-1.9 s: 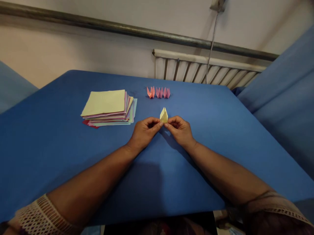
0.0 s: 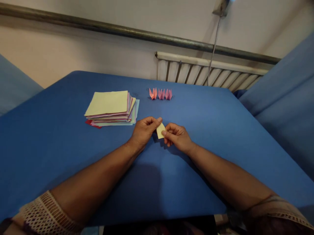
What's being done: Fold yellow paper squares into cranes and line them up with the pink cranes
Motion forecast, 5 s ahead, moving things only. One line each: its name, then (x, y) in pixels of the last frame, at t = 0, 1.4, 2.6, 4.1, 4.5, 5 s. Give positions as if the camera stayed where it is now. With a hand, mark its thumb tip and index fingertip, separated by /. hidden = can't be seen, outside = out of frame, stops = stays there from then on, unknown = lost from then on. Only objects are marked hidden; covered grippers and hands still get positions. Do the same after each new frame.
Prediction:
yellow paper crane: (160, 131) (162, 117) (166, 120) (165, 119) (167, 120) (163, 122)
left hand: (163, 118)/(159, 127) (163, 125)/(160, 125) (167, 127)/(162, 126) (168, 125)/(162, 124) (167, 125)/(163, 126) (166, 123)/(160, 125)
right hand: (161, 131)/(165, 135) (171, 122)/(167, 126) (166, 124)/(166, 126) (165, 126)/(167, 127) (166, 125)/(169, 127) (162, 128)/(165, 130)

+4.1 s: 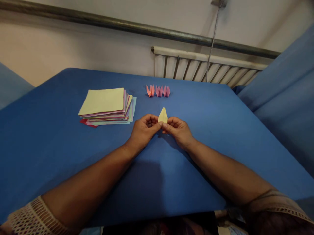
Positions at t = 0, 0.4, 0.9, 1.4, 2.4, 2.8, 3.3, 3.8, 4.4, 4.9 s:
yellow paper crane: (163, 117) (165, 118) (161, 120) (161, 120) (159, 120) (160, 121) stops
right hand: (163, 124)/(165, 125) (164, 123)/(167, 125) (160, 126)/(163, 128) (161, 126)/(165, 131) (162, 124)/(165, 124) (160, 127)/(165, 128) (167, 121)/(166, 121) (167, 123)/(166, 124) (168, 119)/(170, 122) (168, 122)/(169, 120)

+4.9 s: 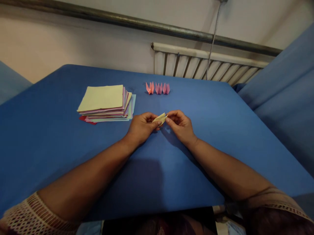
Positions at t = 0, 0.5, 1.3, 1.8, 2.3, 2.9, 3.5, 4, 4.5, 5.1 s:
yellow paper crane: (161, 119) (161, 120) (163, 127) (162, 125) (160, 130) (159, 125) (160, 126) (160, 128) (160, 127) (159, 124)
left hand: (166, 121)/(161, 121) (160, 122)/(161, 122) (167, 130)/(163, 130) (168, 127)/(163, 127) (167, 132)/(166, 129) (165, 125)/(166, 124) (165, 124)/(166, 124) (165, 125)/(166, 127) (167, 125)/(165, 126) (166, 123)/(163, 124)
right hand: (167, 119)/(168, 118) (168, 119)/(166, 120) (166, 120)/(166, 122) (163, 122)/(165, 124) (161, 126)/(163, 129) (166, 117)/(165, 119) (164, 121)/(164, 121) (163, 125)/(163, 121) (167, 125)/(164, 124) (166, 122)/(164, 123)

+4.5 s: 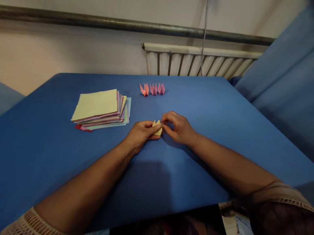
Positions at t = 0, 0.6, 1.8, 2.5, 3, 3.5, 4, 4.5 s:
yellow paper crane: (158, 129) (156, 126) (157, 126) (155, 124) stops
left hand: (165, 126)/(162, 128) (163, 124)/(160, 126) (163, 124)/(161, 125) (162, 123)/(159, 125) (160, 122)/(158, 123) (158, 121)/(158, 120) (160, 121)/(158, 121) (161, 122)/(159, 123)

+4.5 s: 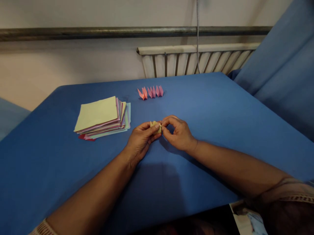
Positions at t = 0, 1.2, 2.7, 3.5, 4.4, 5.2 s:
left hand: (161, 125)/(159, 126) (160, 124)/(158, 125) (160, 124)/(157, 127) (161, 125)/(158, 124) (159, 123)/(156, 120) (159, 123)/(156, 119)
right hand: (164, 129)/(163, 129) (163, 125)/(162, 128) (160, 130)/(160, 131) (163, 124)/(163, 125) (163, 121)/(163, 124) (163, 119)/(165, 122)

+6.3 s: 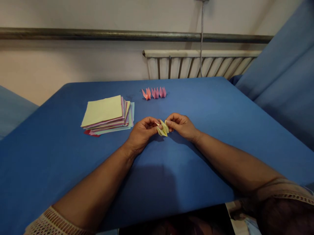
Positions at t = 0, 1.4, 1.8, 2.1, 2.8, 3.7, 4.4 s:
left hand: (164, 128)/(159, 125) (163, 133)/(161, 132) (161, 130)/(159, 131) (158, 131)/(157, 131) (154, 134)/(155, 135) (157, 131)/(155, 132) (161, 134)/(160, 131)
right hand: (165, 122)/(168, 125) (163, 133)/(164, 131) (167, 131)/(167, 131) (168, 131)/(168, 131) (167, 129)/(166, 131) (167, 129)/(167, 129) (163, 131)/(162, 130)

